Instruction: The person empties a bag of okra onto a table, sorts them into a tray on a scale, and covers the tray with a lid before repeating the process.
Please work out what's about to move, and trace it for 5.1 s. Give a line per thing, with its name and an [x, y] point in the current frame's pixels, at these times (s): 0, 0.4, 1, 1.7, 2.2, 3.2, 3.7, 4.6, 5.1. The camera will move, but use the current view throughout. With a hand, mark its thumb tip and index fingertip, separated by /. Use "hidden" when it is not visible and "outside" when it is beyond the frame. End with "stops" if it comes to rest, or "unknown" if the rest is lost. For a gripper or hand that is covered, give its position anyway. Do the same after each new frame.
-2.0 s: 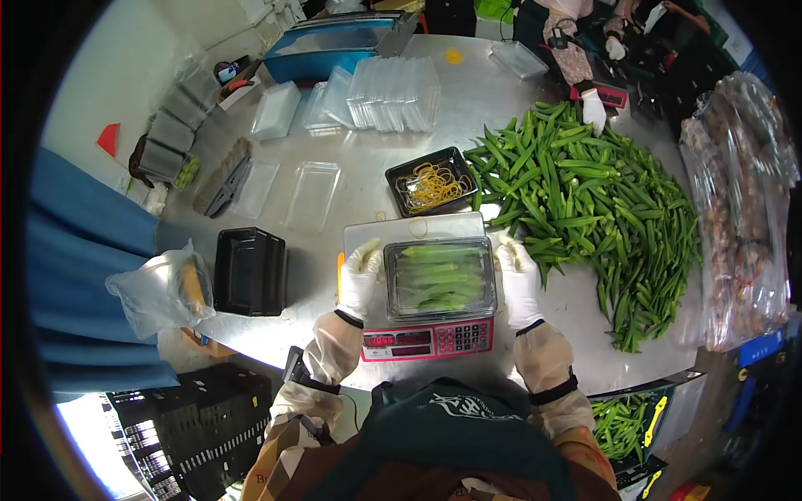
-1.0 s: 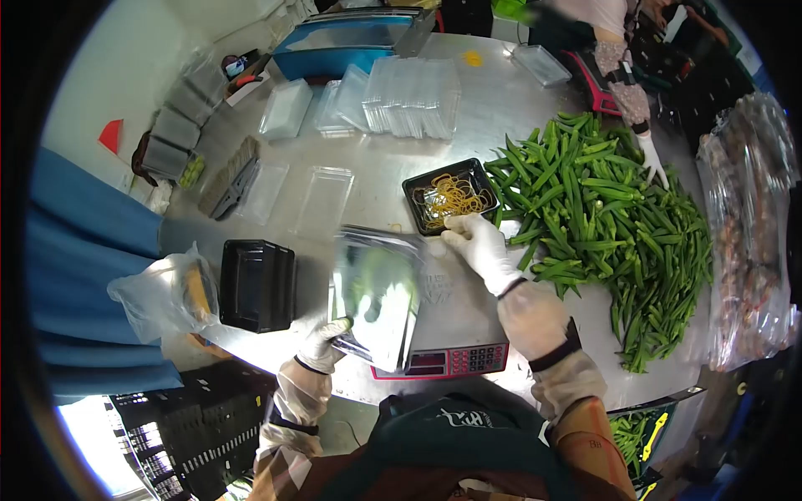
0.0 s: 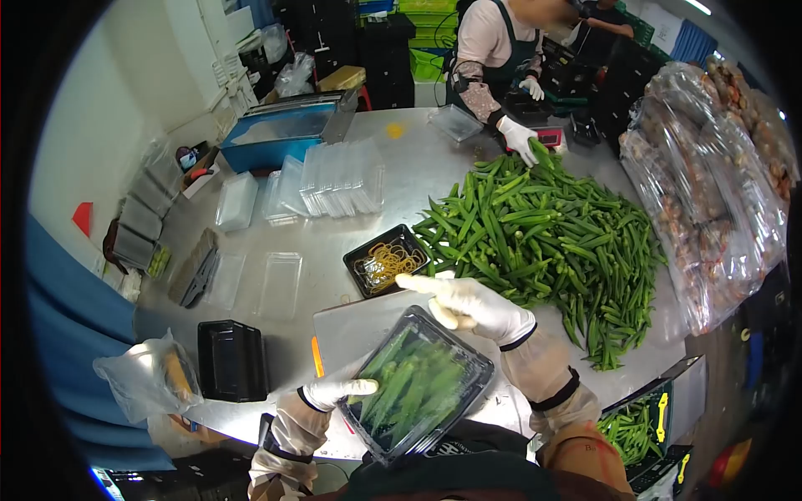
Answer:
lidded black tray of okra: [416, 383] [417, 386] [424, 162] stops
yellow rubber band: [420, 351] [411, 377] hidden hidden hidden hidden hidden hidden hidden
black plastic tray: [231, 359] [231, 359] [231, 359] [232, 358] [350, 342] [349, 349] stops
left hand: [374, 389]/[391, 352] [377, 371]/[391, 352] [380, 185]/[367, 184] [215, 366]/[216, 365] [347, 375]/[345, 358] [529, 373]/[535, 347] [512, 401]/[520, 381] [529, 350]/[519, 339] [533, 350]/[522, 342]
right hand: [444, 292]/[409, 284] [496, 442]/[464, 413] [485, 317]/[479, 307] [527, 366]/[524, 361] [611, 353]/[623, 346] [570, 352]/[564, 335] [590, 353]/[589, 339] [564, 319]/[563, 309] [558, 327]/[569, 314]

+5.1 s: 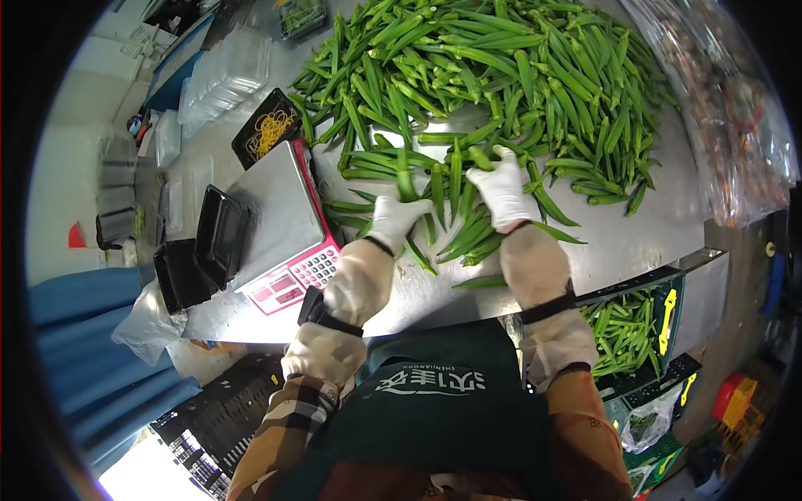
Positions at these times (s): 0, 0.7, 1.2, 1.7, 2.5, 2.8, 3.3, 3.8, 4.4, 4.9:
bunch of okra pods: [406, 178] [421, 172] [387, 221] [404, 196] [429, 196] [383, 203] [381, 224] [368, 202] [341, 219] [233, 231]
handful of okra pods: [474, 243] [478, 252] [616, 261] hidden hidden hidden hidden hidden hidden hidden
bunch of okra pods: hidden hidden hidden [466, 229] [502, 273] [404, 247] [434, 249] [421, 225] [399, 239] [234, 254]
left hand: [429, 204]/[419, 191] [436, 189]/[414, 165] [399, 195]/[403, 187] [433, 219]/[424, 206] [430, 221]/[419, 192] [379, 225]/[366, 203] [387, 226]/[386, 210] [359, 201]/[368, 192] [339, 231]/[343, 209] [199, 252]/[210, 223]
right hand: [476, 169]/[497, 149] [493, 252]/[481, 235] [615, 247]/[604, 224] [485, 224]/[482, 214] [496, 284]/[504, 262] [419, 261]/[423, 236] [419, 254]/[419, 237] [393, 246]/[401, 214] [378, 256]/[378, 231] [230, 249]/[232, 220]

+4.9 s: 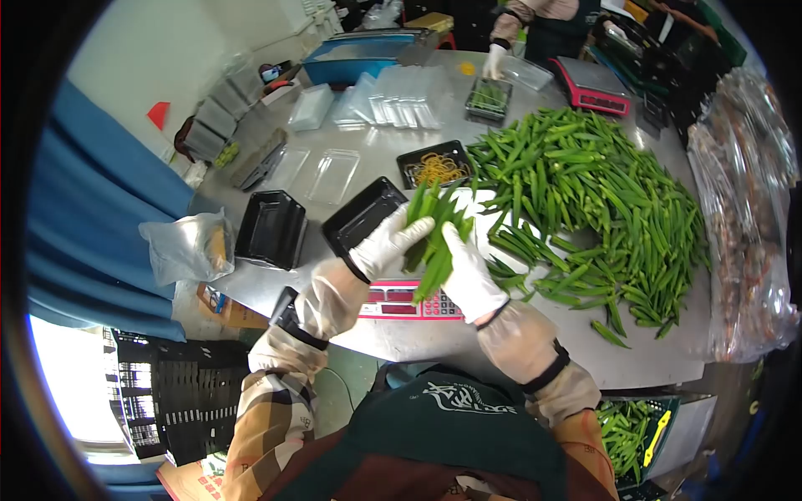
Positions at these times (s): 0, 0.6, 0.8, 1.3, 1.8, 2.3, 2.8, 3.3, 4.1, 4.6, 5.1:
black plastic tray: [366, 218] [366, 218] [366, 218] [384, 223] [415, 238] [415, 242] [415, 242] [417, 239] [414, 242] stops
bunch of okra pods: [432, 228] [362, 220] [362, 220] [380, 218] [413, 235] [417, 238] [415, 239] [416, 238] [412, 241] stops
pair of okra pods: hidden hidden hidden hidden hidden [527, 230] [565, 256] [543, 237] [636, 389] hidden hidden
pair of okra pods: hidden hidden hidden hidden hidden hidden hidden hidden hidden [628, 325] [604, 329]
left hand: [432, 223]/[433, 209] [287, 194]/[302, 195] [267, 214]/[278, 212] [349, 216]/[342, 204] [395, 224]/[392, 202] [389, 223]/[389, 204] [388, 222]/[388, 205] [387, 222]/[386, 205] [385, 219]/[387, 205] [370, 216]/[370, 206] [382, 220]/[384, 211]
right hand: [444, 238]/[447, 219] [460, 208]/[448, 205] [473, 204]/[463, 202] [403, 191]/[402, 165] [443, 236]/[441, 219] [530, 244]/[533, 239] [560, 265]/[571, 253] [547, 229]/[533, 221] [629, 385]/[630, 387] [631, 338]/[637, 330] [609, 337]/[616, 328]

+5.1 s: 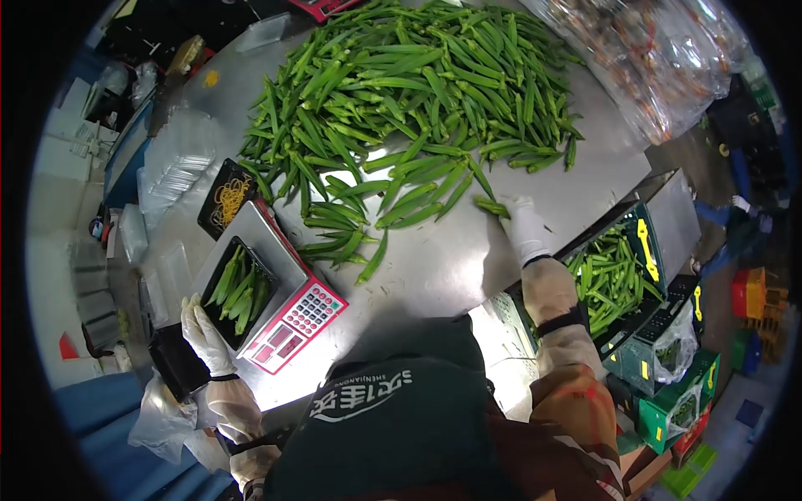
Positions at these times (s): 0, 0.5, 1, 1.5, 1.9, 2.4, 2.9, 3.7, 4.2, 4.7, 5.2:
bunch of okra pods: [238, 291] [238, 291] [238, 291] [238, 291] [238, 291] [238, 291] [238, 291] [234, 298] [226, 305] [227, 308] [240, 295]
pair of okra pods: [493, 207] [405, 211] [198, 302] [229, 304] [229, 304] hidden hidden hidden hidden hidden hidden
single okra pod: hidden hidden hidden hidden hidden [244, 263] [478, 223] [468, 235] stops
left hand: [196, 310]/[195, 299] [193, 346]/[193, 335] [206, 380]/[207, 370] [198, 390]/[201, 379] [180, 366]/[182, 355] [196, 331]/[187, 323] [190, 356]/[182, 350] [190, 294]/[178, 276] [200, 290]/[195, 289] [190, 296]/[186, 291] [203, 287]/[204, 290]
right hand: [503, 213]/[504, 198] [407, 204]/[379, 192] [216, 304]/[191, 290] [224, 243]/[218, 239] [256, 265]/[243, 257] [258, 265]/[246, 254] [492, 248]/[491, 239] [228, 314]/[203, 273] [219, 325]/[201, 286] [219, 326]/[203, 286] [231, 311]/[208, 279]

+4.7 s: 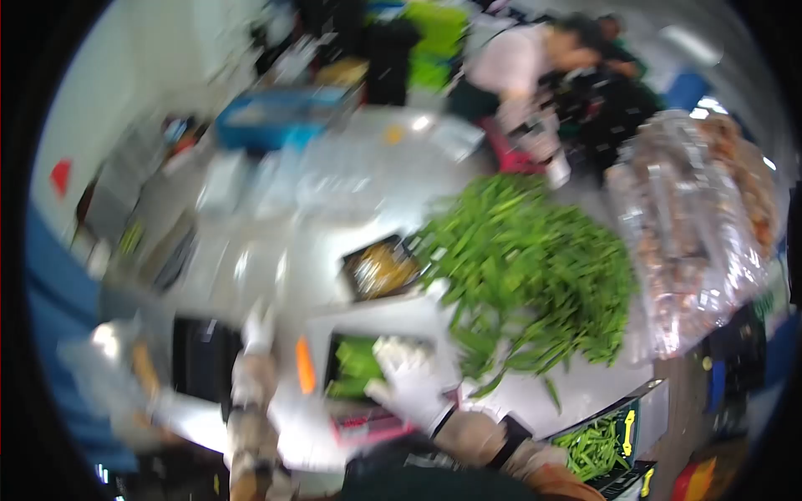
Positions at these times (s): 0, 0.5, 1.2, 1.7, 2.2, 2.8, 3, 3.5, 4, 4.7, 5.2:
black plastic tray: [376, 368] [389, 368] [398, 370] stops
bunch of okra pods: [357, 367] [387, 366] [399, 367] stops
left hand: [271, 310]/[264, 299] [287, 312]/[284, 315] [283, 300]/[281, 303] [282, 298]/[280, 304] [283, 298]/[281, 303] [284, 293]/[279, 306] [283, 293]/[279, 306] [281, 292]/[278, 305] [280, 279]/[272, 276] [284, 279]/[282, 283] [279, 282]/[276, 283]
right hand: [373, 387]/[382, 343] [401, 381]/[409, 344] [461, 386]/[465, 362] [481, 393]/[489, 372] [479, 393]/[485, 373] [476, 391]/[483, 371] [476, 390]/[482, 370] [474, 390]/[479, 371] [476, 389]/[478, 369] [468, 383]/[472, 363] [466, 382]/[467, 362]

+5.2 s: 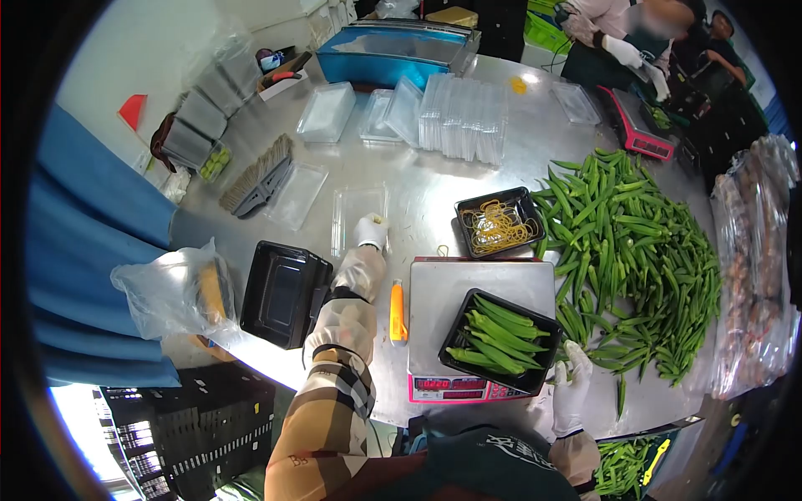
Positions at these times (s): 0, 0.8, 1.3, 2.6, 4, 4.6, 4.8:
clear plastic lid: [360, 219] [536, 297] [597, 382] [618, 411] [630, 364] [626, 338] [522, 402]
clear plastic lid: hidden [518, 310] [580, 376] [597, 408] hidden hidden hidden
left hand: [382, 221]/[379, 222] [455, 285]/[471, 276] [570, 411]/[549, 318] [579, 450]/[609, 391] [582, 410]/[597, 351] [338, 190]/[317, 172] [470, 291]/[456, 234]
right hand: [559, 368]/[568, 348] [592, 321]/[558, 290] [614, 392]/[606, 384] [594, 429]/[586, 415] [602, 383]/[601, 377] [646, 352]/[631, 347] [558, 374]/[539, 367]

